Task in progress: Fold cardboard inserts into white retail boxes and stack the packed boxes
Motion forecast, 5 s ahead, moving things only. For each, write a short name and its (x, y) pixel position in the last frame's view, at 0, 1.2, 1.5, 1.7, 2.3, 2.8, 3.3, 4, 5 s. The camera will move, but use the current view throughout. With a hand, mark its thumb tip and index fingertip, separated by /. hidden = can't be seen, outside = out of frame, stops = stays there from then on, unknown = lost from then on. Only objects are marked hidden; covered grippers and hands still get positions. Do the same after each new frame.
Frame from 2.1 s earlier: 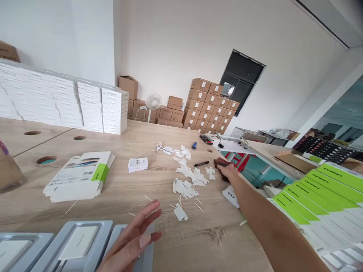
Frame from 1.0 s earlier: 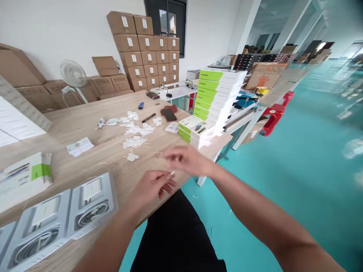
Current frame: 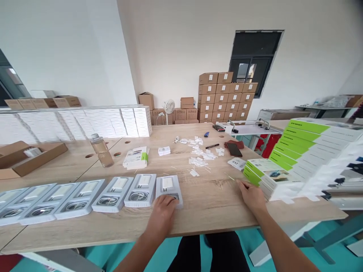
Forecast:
white and green retail box: (136, 156) (136, 160) (146, 160) (154, 160) (173, 189) (172, 196) (171, 199) (170, 198) hidden
plastic tray with charger and cable: (168, 190) (154, 184) stops
small white hang tab: (194, 173) (194, 173) (194, 173) (194, 173) (194, 173) (194, 173) (194, 173) (194, 173) (182, 165)
thin paper strip: (233, 179) hidden hidden hidden (193, 156) stops
right hand: (239, 182)/(238, 184) (140, 169)/(136, 161) unknown

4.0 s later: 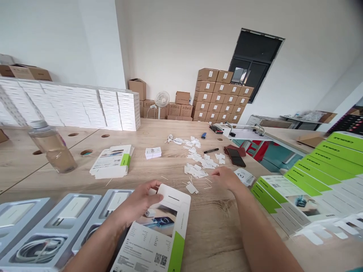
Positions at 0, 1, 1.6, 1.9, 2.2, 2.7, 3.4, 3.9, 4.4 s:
white and green retail box: (156, 233) hidden (159, 238) (159, 238) (161, 236) (163, 236) (165, 234) (164, 229) (175, 233)
small white hang tab: (192, 188) (177, 182) (167, 191) (167, 192) (167, 191) (166, 191) (167, 189) (157, 182) (166, 181)
right hand: (213, 178)/(213, 179) (186, 180)/(180, 182) (177, 188)/(172, 185) (176, 189)/(172, 187) (175, 190)/(174, 191) (176, 186)/(174, 186) (177, 185)/(174, 181) (206, 179)/(205, 181) (169, 188)/(168, 184)

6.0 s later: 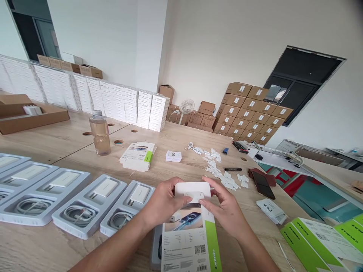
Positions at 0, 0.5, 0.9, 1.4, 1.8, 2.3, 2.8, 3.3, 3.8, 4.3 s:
white and green retail box: (190, 229) (190, 230) (188, 230) (187, 231) (187, 221) (192, 218) (186, 202) (190, 213) (185, 222) (184, 226)
left hand: (191, 198)/(187, 193) (192, 200)/(191, 193) (192, 197)/(191, 194) (188, 188)/(188, 180) (175, 181)/(210, 209) (190, 195)/(201, 202) (181, 178)/(173, 163) (178, 178)/(178, 173) (187, 190)/(189, 192) (191, 196)/(192, 196)
right hand: (203, 198)/(204, 178) (204, 199)/(201, 186) (203, 198)/(202, 187) (208, 192)/(206, 188) (211, 187)/(213, 178) (214, 188)/(209, 182) (204, 191)/(194, 187) (207, 193)/(204, 176) (207, 191)/(203, 187) (207, 189)/(204, 192)

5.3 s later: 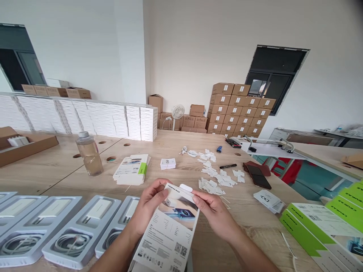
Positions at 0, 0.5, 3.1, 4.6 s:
white and green retail box: (168, 229) (165, 229) (163, 187) (153, 166)
plastic tray with charger and cable: (158, 258) (158, 258) (158, 258) (183, 212)
small white hang tab: (186, 188) (184, 191) (140, 173) hidden
left hand: (169, 189)/(170, 185) (169, 189)/(171, 187) (145, 174)/(143, 176) (143, 177)/(143, 172)
right hand: (196, 196)/(187, 189) (192, 203)/(182, 198) unknown

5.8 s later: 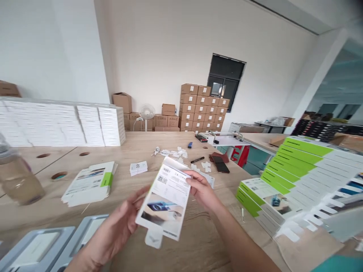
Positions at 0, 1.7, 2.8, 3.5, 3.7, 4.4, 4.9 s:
white and green retail box: (165, 200) (157, 226) (140, 253) (132, 252) (133, 251) (232, 186) (261, 193)
left hand: (134, 200)/(150, 189) (144, 206)/(145, 195) (149, 216)/(155, 200) (138, 202)/(140, 196) (139, 201)/(140, 196) (130, 197)/(125, 180) (127, 196)/(125, 182)
right hand: (185, 180)/(182, 174) (165, 198)/(163, 191) (162, 210)/(164, 213) (166, 198)/(158, 201) (166, 200)/(158, 198) (233, 192)/(232, 164) (265, 200)/(267, 182)

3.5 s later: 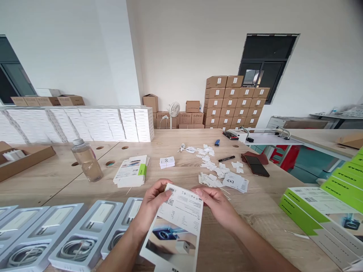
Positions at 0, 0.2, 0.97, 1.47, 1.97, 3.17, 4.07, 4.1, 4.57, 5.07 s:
white and green retail box: (175, 228) (175, 228) (276, 190) (322, 205) (311, 206) stops
white and green retail box: (132, 169) (132, 169) (132, 169) (132, 169) (132, 169) (132, 169) (175, 244) (176, 245) (172, 248) (174, 254)
left hand: (171, 190)/(172, 185) (172, 190)/(172, 186) (164, 185)/(158, 170) (162, 184)/(159, 172) (127, 173)/(128, 170) (136, 183)/(141, 192) (170, 210)/(179, 202) (171, 210)/(179, 201) (174, 215)/(180, 207) (176, 224)/(181, 219)
right hand: (197, 191)/(188, 193) (196, 193)/(187, 190) (276, 198)/(276, 166) (329, 216)/(332, 194) (270, 205)/(265, 183) (144, 170)/(141, 170) (189, 205)/(185, 204) (189, 206)/(186, 205) (189, 212)/(185, 208) (191, 221)/(189, 223)

